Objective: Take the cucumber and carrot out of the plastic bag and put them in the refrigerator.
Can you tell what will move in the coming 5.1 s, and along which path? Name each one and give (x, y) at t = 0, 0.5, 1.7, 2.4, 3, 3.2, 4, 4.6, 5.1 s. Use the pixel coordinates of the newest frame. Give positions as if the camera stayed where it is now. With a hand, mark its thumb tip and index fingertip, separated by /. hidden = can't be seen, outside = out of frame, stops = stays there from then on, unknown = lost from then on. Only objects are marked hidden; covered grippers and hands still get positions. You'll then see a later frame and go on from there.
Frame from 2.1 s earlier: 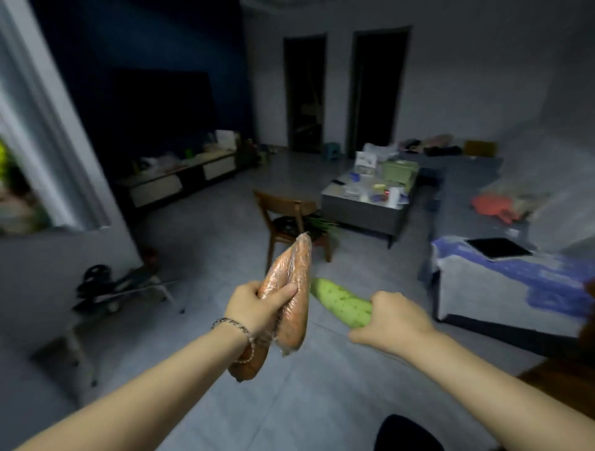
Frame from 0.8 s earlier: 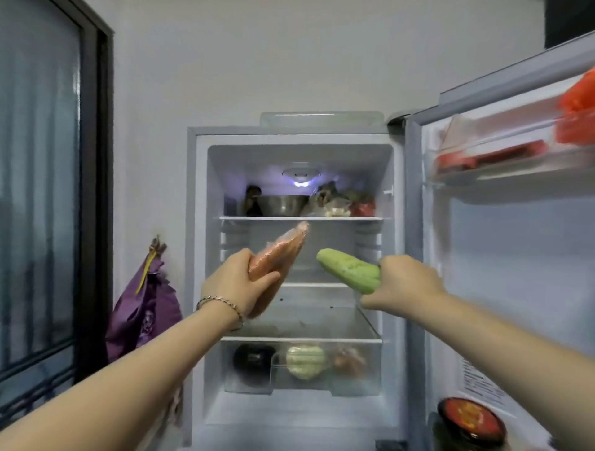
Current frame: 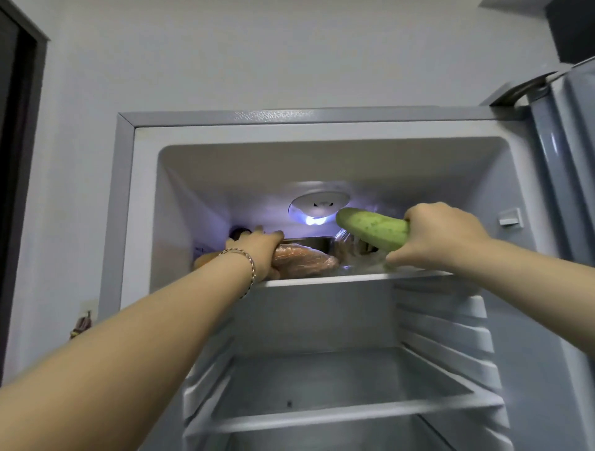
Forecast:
plastic-wrapped carrots: hidden (309, 242) (307, 264) hidden hidden hidden hidden hidden hidden
darker green cucumber: (381, 230) (330, 228) (285, 247) (299, 249) stops
left hand: (279, 272)/(277, 247) (282, 262)/(267, 259) (264, 267)/(236, 244) (309, 290)/(294, 305) unknown
right hand: (393, 254)/(408, 241) (339, 249)/(339, 218) (294, 257)/(291, 229) (361, 277)/(361, 280) unknown

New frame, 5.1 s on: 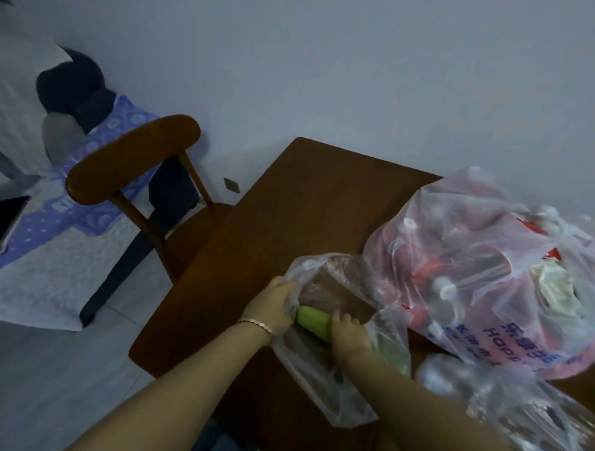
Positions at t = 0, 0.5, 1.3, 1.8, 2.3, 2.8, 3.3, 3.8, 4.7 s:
large pale green cucumber: (335, 330) (356, 273) (238, 440) hidden hidden hidden hidden hidden hidden
small clear plastic bag: (339, 335) (308, 276) (326, 318) stops
left hand: (288, 308)/(301, 277) (272, 257)/(269, 226) (142, 448)/outside unknown
right hand: (336, 341)/(337, 309) (326, 289)/(352, 264) outside/(190, 376) unknown

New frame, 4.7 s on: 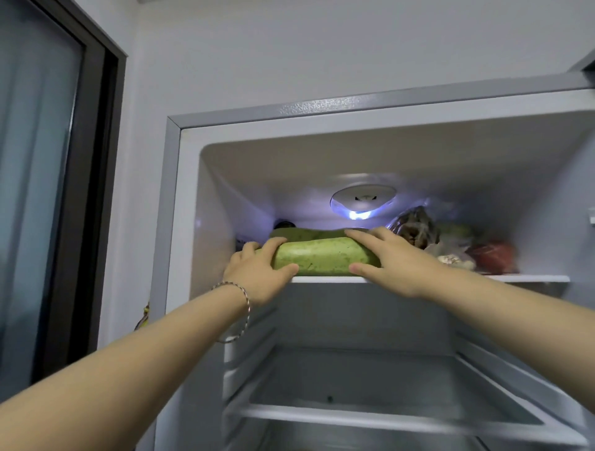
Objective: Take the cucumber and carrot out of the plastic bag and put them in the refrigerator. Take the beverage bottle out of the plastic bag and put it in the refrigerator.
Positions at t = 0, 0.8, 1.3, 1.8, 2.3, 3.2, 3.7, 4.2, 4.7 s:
large pale green cucumber: (325, 256) (285, 272) hidden hidden hidden hidden hidden hidden hidden
left hand: (298, 265)/(286, 235) outside unknown

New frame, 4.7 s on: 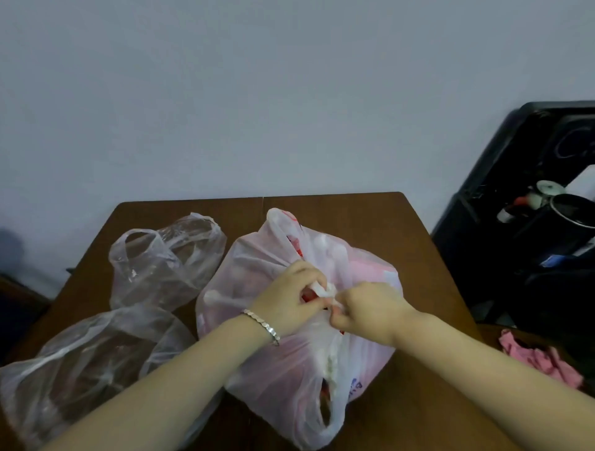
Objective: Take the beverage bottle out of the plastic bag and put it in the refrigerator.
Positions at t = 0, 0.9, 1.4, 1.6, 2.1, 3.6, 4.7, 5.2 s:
white printed shopping bag: (299, 325) (304, 331) (303, 330) (304, 329) (305, 330) (316, 324) stops
red juice bottle: hidden hidden hidden hidden hidden (308, 280) (296, 313) (312, 319)
red juice bottle: hidden hidden hidden hidden hidden (288, 340) (268, 360) (271, 361)
left hand: (332, 297)/(325, 291) (309, 285)/(290, 299) (281, 289)/(292, 289) (251, 282)/(268, 291) (322, 327)/(319, 308) (301, 303)/(282, 297) (304, 329)/(291, 281) (310, 307)/(296, 286)
right hand: (329, 306)/(352, 318) (320, 283)/(323, 273) (360, 285)/(366, 276) (328, 285)/(326, 297) (335, 297)/(337, 297) (318, 306)/(327, 277) (279, 321)/(291, 317) (318, 269)/(321, 262)

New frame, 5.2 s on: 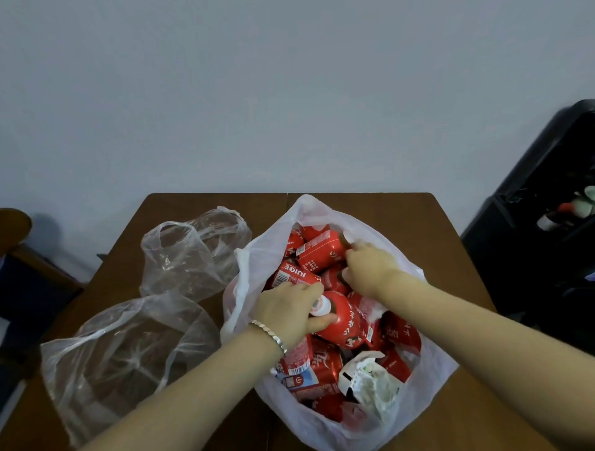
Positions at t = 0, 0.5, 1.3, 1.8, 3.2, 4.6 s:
red juice bottle: (339, 319) (330, 315) (331, 355) hidden hidden hidden
red juice bottle: (296, 358) (290, 351) outside hidden hidden hidden
left hand: (338, 306)/(323, 283) (329, 304)/(311, 286) (329, 306)/(284, 305) unknown
right hand: (345, 268)/(348, 261) (356, 267)/(363, 254) (325, 275)/(358, 272) unknown

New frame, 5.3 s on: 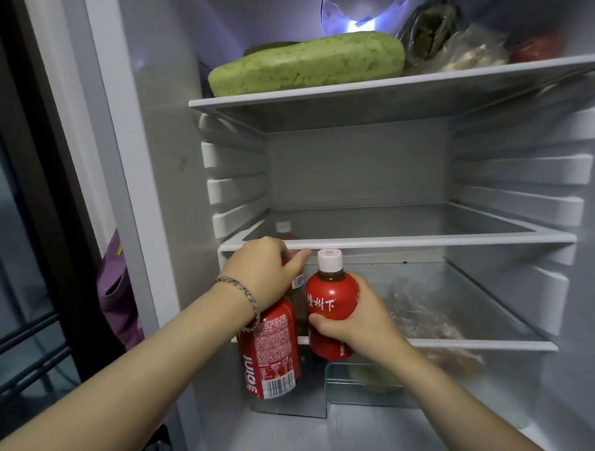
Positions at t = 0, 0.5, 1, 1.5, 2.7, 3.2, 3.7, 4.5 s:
red juice bottle: (292, 270) (292, 270) (286, 255) (286, 261) (284, 246) (283, 246) stops
red juice bottle: (332, 309) (327, 272) (325, 270) (325, 271) (312, 249) (315, 246) (307, 248) (307, 248)
red juice bottle: (269, 346) (265, 361) (362, 326) (382, 306) (344, 248) (346, 242) (337, 246) (337, 246)
left hand: (312, 245)/(290, 263) (285, 256)/(292, 245) (308, 258)/(310, 273) (330, 284)/(283, 248) (317, 273)/(301, 262) (314, 278)/(310, 266) (309, 282)/(299, 271) unknown
right hand: (306, 316)/(330, 270) (319, 293)/(343, 275) (327, 332)/(359, 287) (348, 299)/(391, 272) (330, 271)/(348, 261) (319, 272)/(329, 258) (334, 279)/(331, 285) unknown

